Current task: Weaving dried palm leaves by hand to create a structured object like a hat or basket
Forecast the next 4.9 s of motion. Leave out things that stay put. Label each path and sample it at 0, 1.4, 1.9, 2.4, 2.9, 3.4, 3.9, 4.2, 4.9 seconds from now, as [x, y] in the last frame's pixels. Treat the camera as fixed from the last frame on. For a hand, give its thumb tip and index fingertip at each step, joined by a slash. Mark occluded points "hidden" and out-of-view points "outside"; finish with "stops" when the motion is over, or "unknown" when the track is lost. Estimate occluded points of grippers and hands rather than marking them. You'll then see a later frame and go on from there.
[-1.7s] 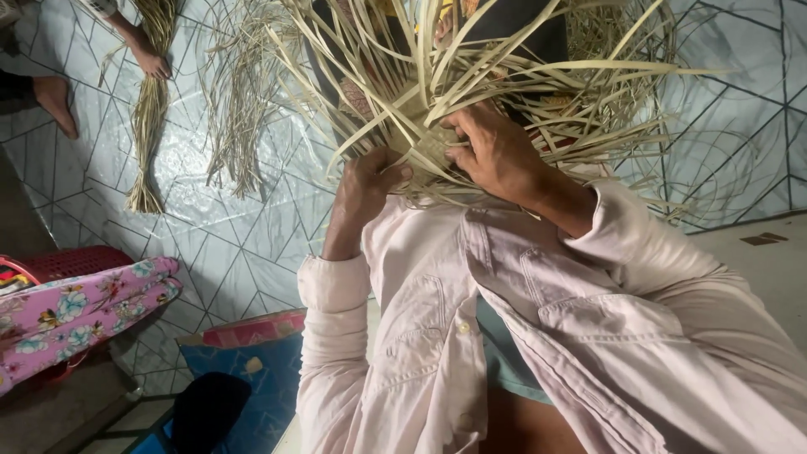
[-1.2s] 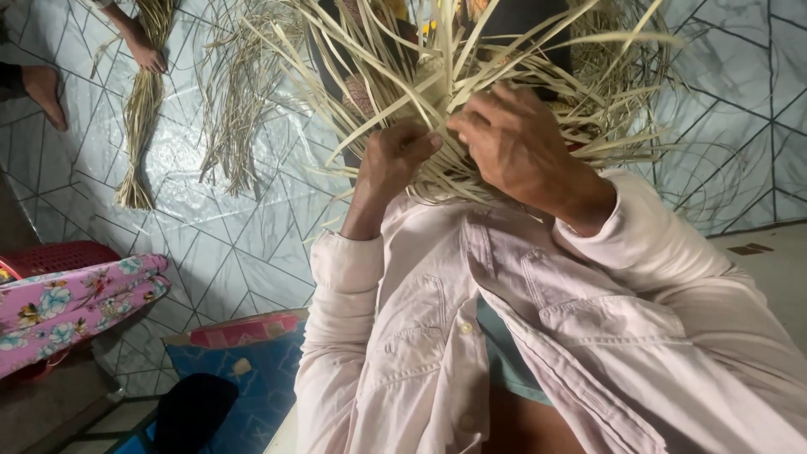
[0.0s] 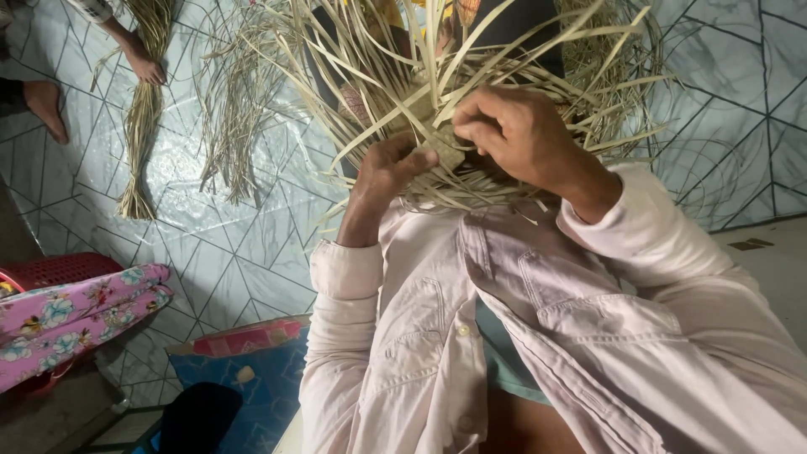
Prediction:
partly woven palm leaf basket: [436, 136] [444, 135] [420, 141] [418, 142] [414, 136] [427, 140] [431, 139] [436, 131] [441, 139]
single long palm leaf strip: hidden [392, 305] [366, 313] [354, 315] [372, 293] [375, 292] [382, 304] [384, 302] [388, 298]
left hand: [435, 155]/[429, 155] [432, 142]/[431, 156] [406, 152]/[403, 146] [403, 166]/[406, 156] [397, 149]/[403, 150] [411, 160]/[418, 155] [430, 163]/[429, 161] [443, 159]/[433, 165] [436, 150]/[430, 154]
right hand: [457, 126]/[460, 123] [393, 228]/[382, 228] [440, 149]/[429, 142] [399, 138]/[408, 136] [419, 167]/[430, 162] [466, 160]/[462, 162] [440, 156]/[469, 172] [430, 135]/[449, 166] [432, 125]/[429, 117]

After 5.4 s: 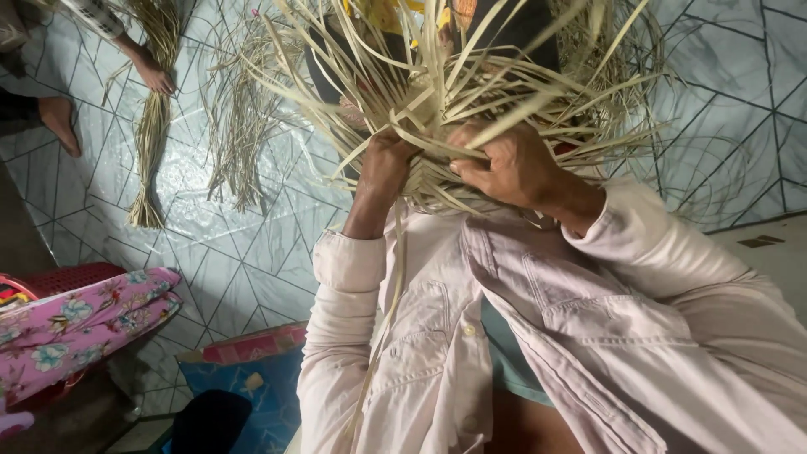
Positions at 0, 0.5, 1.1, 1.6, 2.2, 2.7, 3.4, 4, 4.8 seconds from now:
single long palm leaf strip: [396, 296] [397, 299] [393, 304] [391, 303] [342, 364] [389, 300] [390, 300] [386, 291] [341, 260]
left hand: [425, 146]/[431, 143] [448, 153]/[441, 152] [434, 149]/[434, 154] [450, 153]/[439, 160] [453, 154]/[438, 166] [427, 144]/[430, 150] [433, 138]/[425, 148] [442, 135]/[440, 138] [305, 49]/[324, 62]
right hand: [457, 165]/[459, 158] [478, 140]/[492, 147] [470, 144]/[485, 156] [458, 159]/[478, 178] [442, 125]/[449, 151] [466, 136]/[474, 129] [469, 151]/[465, 148] [434, 197]/[435, 160] [470, 175]/[468, 138]

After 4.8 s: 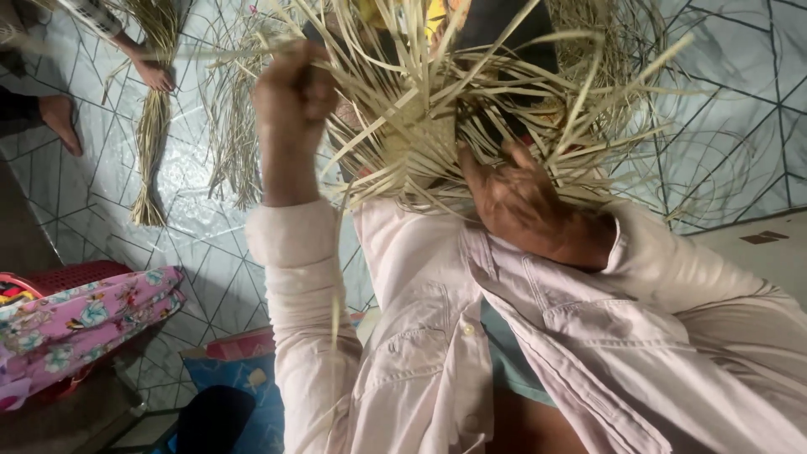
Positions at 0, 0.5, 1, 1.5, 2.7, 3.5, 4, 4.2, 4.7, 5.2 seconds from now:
partly woven palm leaf basket: [426, 132] [426, 133] [422, 129] [424, 127] [430, 128] [430, 131] [431, 129] [427, 127] [422, 141] [424, 159]
single long palm leaf strip: [337, 259] [348, 301] hidden hidden hidden hidden hidden hidden hidden hidden
left hand: [300, 45]/[319, 59] [394, 170]/[392, 152] [287, 210]/[272, 175] [411, 143]/[409, 145] [423, 145]/[421, 143] [431, 130]/[419, 150] [435, 136]/[419, 162] [424, 149]/[413, 154] [414, 156]/[400, 155] [410, 188]/[394, 187]
right hand: [466, 173]/[464, 136] [479, 165]/[485, 176] [479, 170]/[481, 170] [424, 119]/[414, 123] [460, 152]/[454, 138] [453, 151]/[451, 145] [405, 201]/[398, 204] [411, 211]/[395, 215] [473, 208]/[456, 201] [506, 192]/[494, 183]

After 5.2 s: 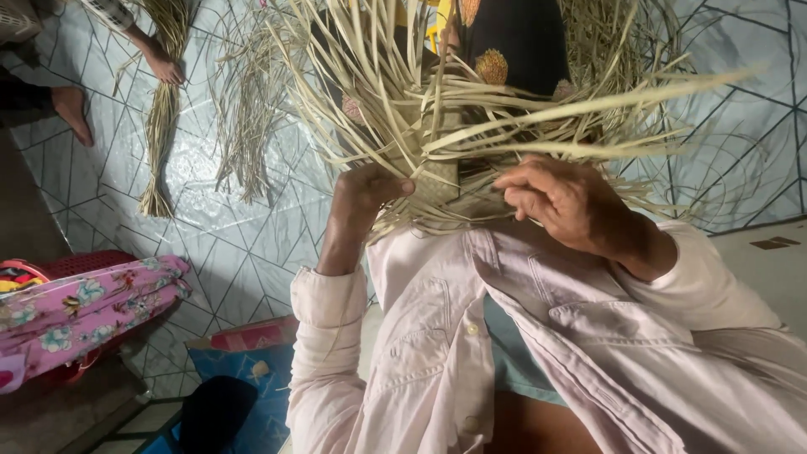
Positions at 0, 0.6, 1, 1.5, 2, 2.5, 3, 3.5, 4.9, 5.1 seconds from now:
partly woven palm leaf basket: [429, 161] [431, 162] [419, 150] [404, 116] [393, 89] [388, 120] [410, 100] [415, 98] [436, 99] [440, 116]
left hand: [414, 190]/[398, 189] [409, 199]/[405, 192] [399, 165]/[397, 163] [363, 115]/[366, 119] [351, 57]/[355, 48] [380, 56]/[379, 55] [403, 29]/[410, 34] [410, 20]/[413, 24] [427, 145]/[428, 147] [437, 159]/[434, 162]
right hand: [510, 196]/[499, 187] [469, 229]/[466, 211] [467, 226]/[464, 183] [465, 191]/[455, 153] [375, 42]/[358, 10] [405, 99]/[368, 57] [463, 30]/outside [472, 46]/outside [541, 85]/[515, 69] [570, 235]/[529, 199]

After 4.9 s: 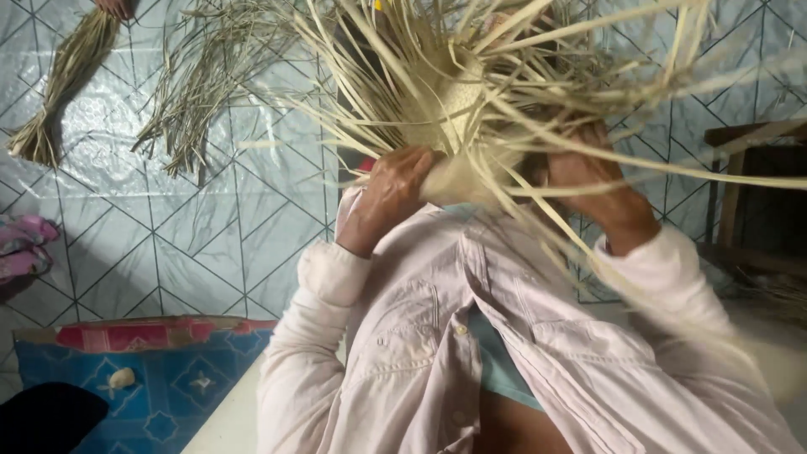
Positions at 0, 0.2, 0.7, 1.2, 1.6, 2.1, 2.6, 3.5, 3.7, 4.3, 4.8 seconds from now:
partly woven palm leaf basket: [456, 126] [458, 141] [460, 179] [447, 167] [447, 167] [442, 163] [449, 161] [451, 156] [450, 157] [444, 157] [439, 155]
left hand: [438, 164]/[434, 166] [444, 178]/[442, 180] [451, 212]/[445, 207] [438, 186]/[434, 182] [433, 194]/[434, 186] [439, 191]/[436, 186] [449, 189]/[446, 187] [436, 182]/[434, 183] [432, 177]/[431, 181] [432, 182]/[427, 184] [432, 186]/[422, 185]
right hand: [546, 141]/[529, 122] [562, 264]/[535, 226] [485, 169]/[473, 98] [482, 191]/[469, 187] [471, 177]/[455, 172] [457, 187]/[468, 194] [453, 178]/[462, 187] [450, 185]/[464, 194] [448, 190]/[462, 198] [446, 185]/[459, 195] [442, 177]/[457, 188]

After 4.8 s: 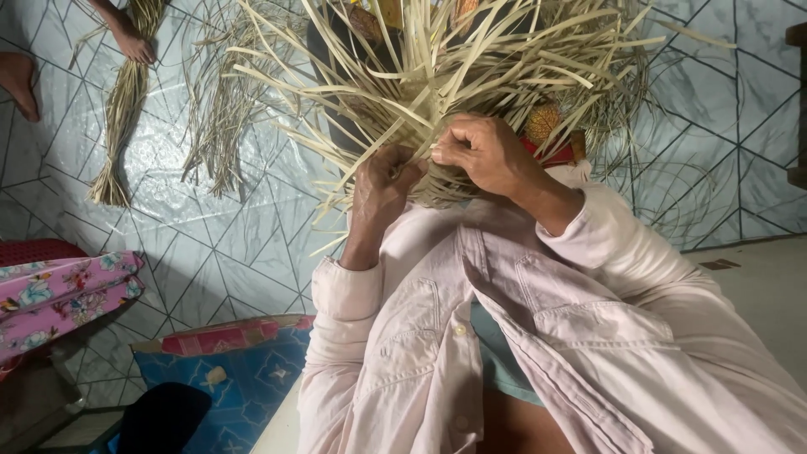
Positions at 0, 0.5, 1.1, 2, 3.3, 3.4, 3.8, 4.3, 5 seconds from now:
left hand: [428, 166]/[418, 165] [434, 174]/[425, 174] [430, 175]/[422, 173] [423, 175]/[417, 171] [436, 150]/[440, 151] [442, 153]/[441, 152] [439, 158]/[439, 151] [432, 167]/[435, 156] [428, 165]/[426, 160]
right hand: [434, 156]/[453, 164] [433, 170]/[458, 165] [437, 173]/[459, 168] [470, 252]/[452, 222] [516, 242]/[502, 247] [484, 166]/[477, 167] [441, 131]/[440, 130] [450, 135]/[449, 139] [409, 142]/[400, 124]

